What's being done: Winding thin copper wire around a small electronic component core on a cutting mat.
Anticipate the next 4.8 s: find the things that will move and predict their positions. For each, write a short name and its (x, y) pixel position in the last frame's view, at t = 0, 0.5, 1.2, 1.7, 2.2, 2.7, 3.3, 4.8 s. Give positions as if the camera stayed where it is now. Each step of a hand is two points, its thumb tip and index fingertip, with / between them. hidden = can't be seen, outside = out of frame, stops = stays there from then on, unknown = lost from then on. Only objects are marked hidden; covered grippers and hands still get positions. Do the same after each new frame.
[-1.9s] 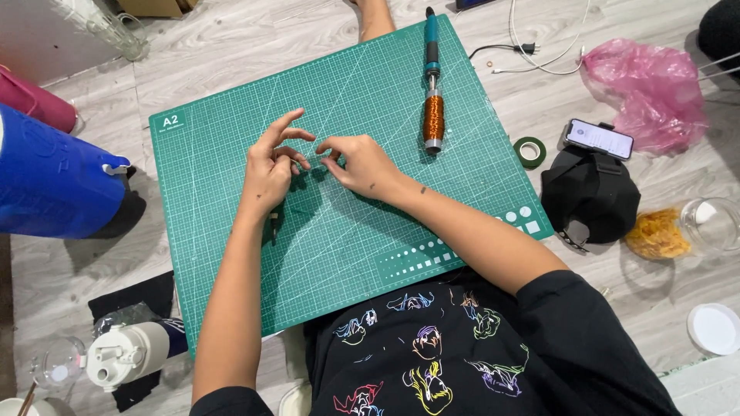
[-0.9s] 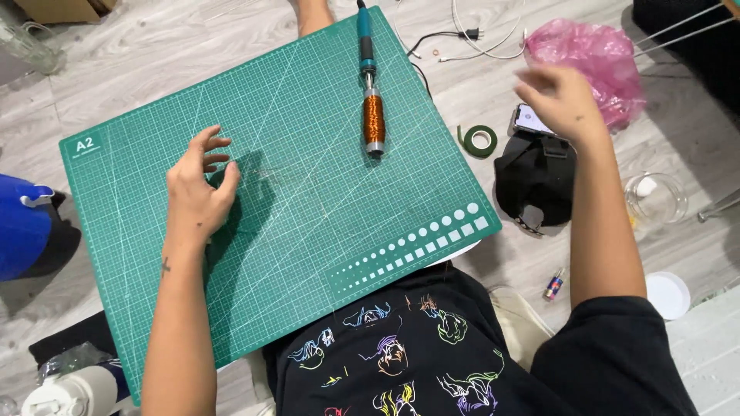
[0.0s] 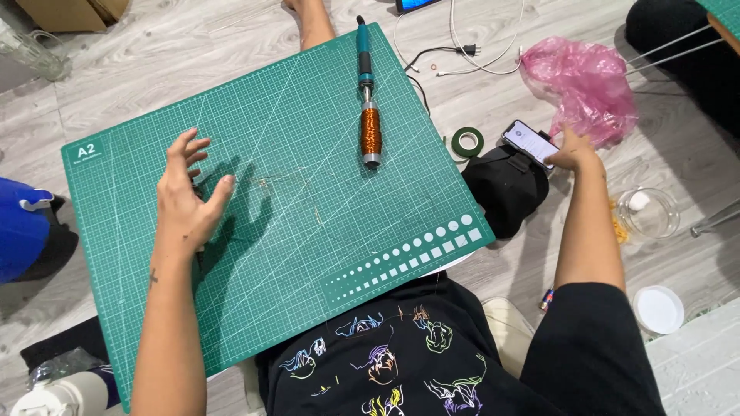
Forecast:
black cap with mounted smartphone: (511, 179) (512, 184) (583, 84) (531, 144) (522, 156) stops
left hand: (231, 178)/(193, 131) (215, 177)/(175, 126) (215, 173)/(166, 123) (195, 167)/(180, 133) (198, 175)/(199, 163) (228, 183)/(227, 180) (247, 183)/(242, 184) (247, 186)/(247, 182)
right hand: (543, 161)/(562, 125) (549, 174)/(560, 139) (624, 89)/(703, 44) (567, 147)/(605, 119) (553, 166)/(567, 156) (558, 159)/(583, 159) (294, 159)/(280, 139) (264, 186)/(264, 175)

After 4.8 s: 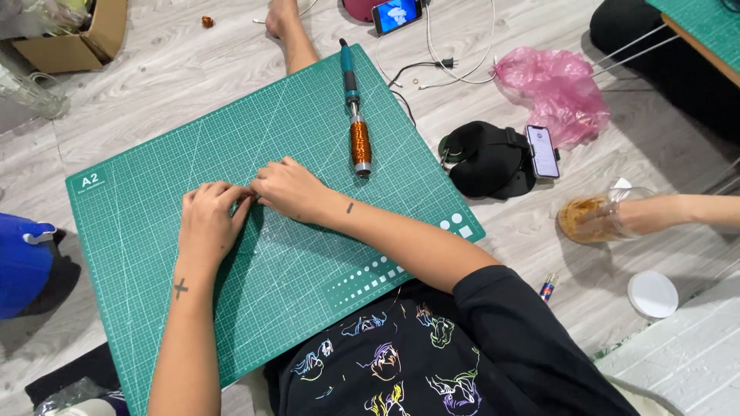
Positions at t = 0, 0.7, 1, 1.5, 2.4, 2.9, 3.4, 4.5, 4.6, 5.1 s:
left hand: (247, 201)/(248, 197) (251, 193)/(250, 190) (248, 193)/(250, 189) (248, 193)/(250, 189) (249, 193)/(249, 191) (244, 190)/(244, 189) (244, 196)/(247, 192) (255, 202)/(234, 197) (251, 202)/(234, 197) (231, 189)/(234, 184)
right hand: (263, 200)/(263, 190) (274, 202)/(269, 184) (279, 191)/(267, 181) (253, 189)/(274, 187) (264, 181)/(253, 169) (263, 181)/(254, 170) (269, 180)/(257, 168) (257, 190)/(253, 192) stops

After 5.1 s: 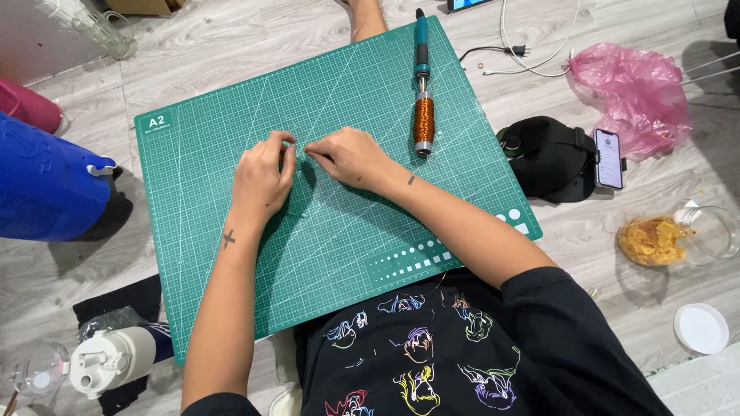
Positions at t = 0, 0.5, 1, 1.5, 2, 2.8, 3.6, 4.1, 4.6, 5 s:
small component with thin copper wire: (301, 148) (306, 151) (304, 151) (305, 151) (304, 145) (304, 147) (303, 154) (304, 153) (266, 129) (295, 105)
left hand: (286, 148)/(290, 144) (302, 165)/(299, 155) (304, 169)/(286, 160) (301, 164)/(287, 159) (285, 161)/(295, 140) (290, 160)/(300, 140) (288, 158)/(295, 158) (277, 160)/(280, 146) (245, 131)/(257, 132) (280, 102)/(284, 108)
right hand: (316, 152)/(308, 152) (318, 147)/(311, 146) (319, 144)/(313, 148) (318, 144)/(312, 145) (321, 145)/(311, 136) (320, 146)/(311, 139) (324, 147)/(320, 143) (324, 146)/(319, 144) (321, 147)/(315, 137) (311, 122)/(295, 102)

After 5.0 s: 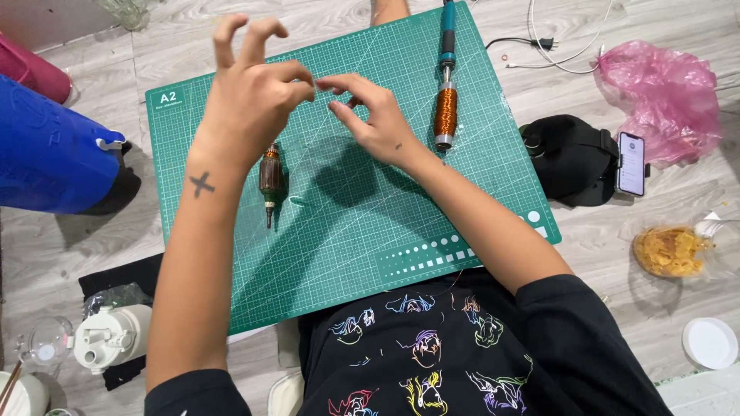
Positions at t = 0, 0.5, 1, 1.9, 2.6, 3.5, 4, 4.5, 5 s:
small component with thin copper wire: (317, 87) (340, 99) (347, 117) (350, 128) (354, 136) (351, 134) (355, 139) (354, 139) (349, 137)
left hand: (301, 82)/(305, 89) (335, 127)/(318, 80) (344, 126)/(342, 125) (338, 124)/(351, 126) (342, 130)/(354, 133) (340, 129)/(353, 129) (347, 137)/(356, 138) (343, 135)/(354, 137) (343, 133)/(346, 137)
right hand: (332, 105)/(317, 83) (355, 86)/(354, 80) (361, 85)/(364, 83) (409, 32)/(399, 59) (403, 34)/(402, 5) (397, 40)/(394, 16) (430, 20)/(404, 40) (422, 41)/(402, 7) (407, 37)/outside

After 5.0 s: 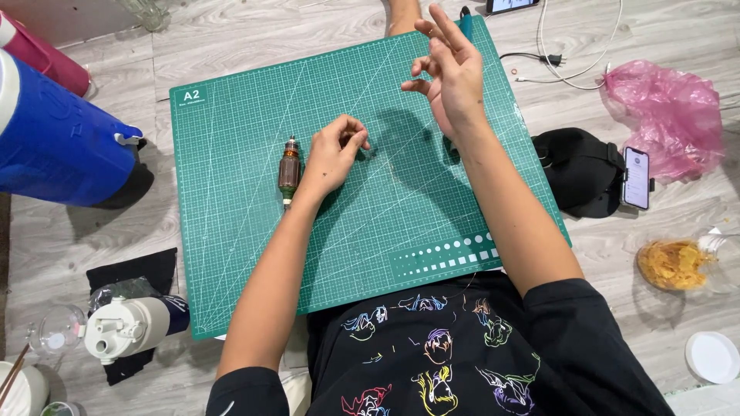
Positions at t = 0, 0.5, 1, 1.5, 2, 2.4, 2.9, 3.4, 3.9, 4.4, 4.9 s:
small component with thin copper wire: (369, 138) (360, 125) (353, 123) (353, 118) (351, 135) (351, 138) (351, 139) (353, 142) (349, 139) (346, 137) (339, 138)
left hand: (363, 133)/(365, 137) (353, 125)/(358, 124) (354, 128)/(359, 124) (343, 121)/(355, 119) (337, 151)/(337, 142) (342, 149)/(340, 148) (341, 148)/(338, 145) (342, 148)/(348, 138) (340, 143)/(344, 134) (335, 142)/(340, 135) (332, 142)/(340, 133)
right hand: (432, 42)/(434, 5) (407, 60)/(405, 48) (357, 125)/(353, 115) (359, 115)/(356, 110) (358, 114)/(354, 116) (355, 115)/(351, 116) (346, 120)/(346, 108) (345, 128)/(344, 112) (356, 140)/(351, 134) (358, 140)/(353, 137) (356, 138)/(357, 137)

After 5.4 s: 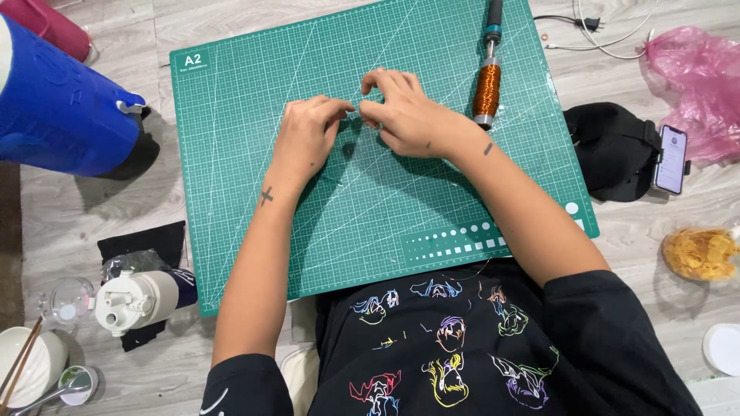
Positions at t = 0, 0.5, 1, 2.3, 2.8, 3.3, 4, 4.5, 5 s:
left hand: (342, 118)/(350, 109) (340, 120)/(350, 109) (359, 122)/(360, 117) (352, 121)/(357, 119) (351, 122)/(357, 120) (353, 123)/(359, 121) (348, 118)/(352, 117) stops
right hand: (389, 123)/(379, 123) (400, 59)/(383, 86) (371, 86)/(371, 100) (366, 105)/(363, 102) (364, 107)/(358, 105) (379, 98)/(377, 95) (384, 123)/(381, 121) (378, 119)/(357, 101) (370, 106)/(366, 105)

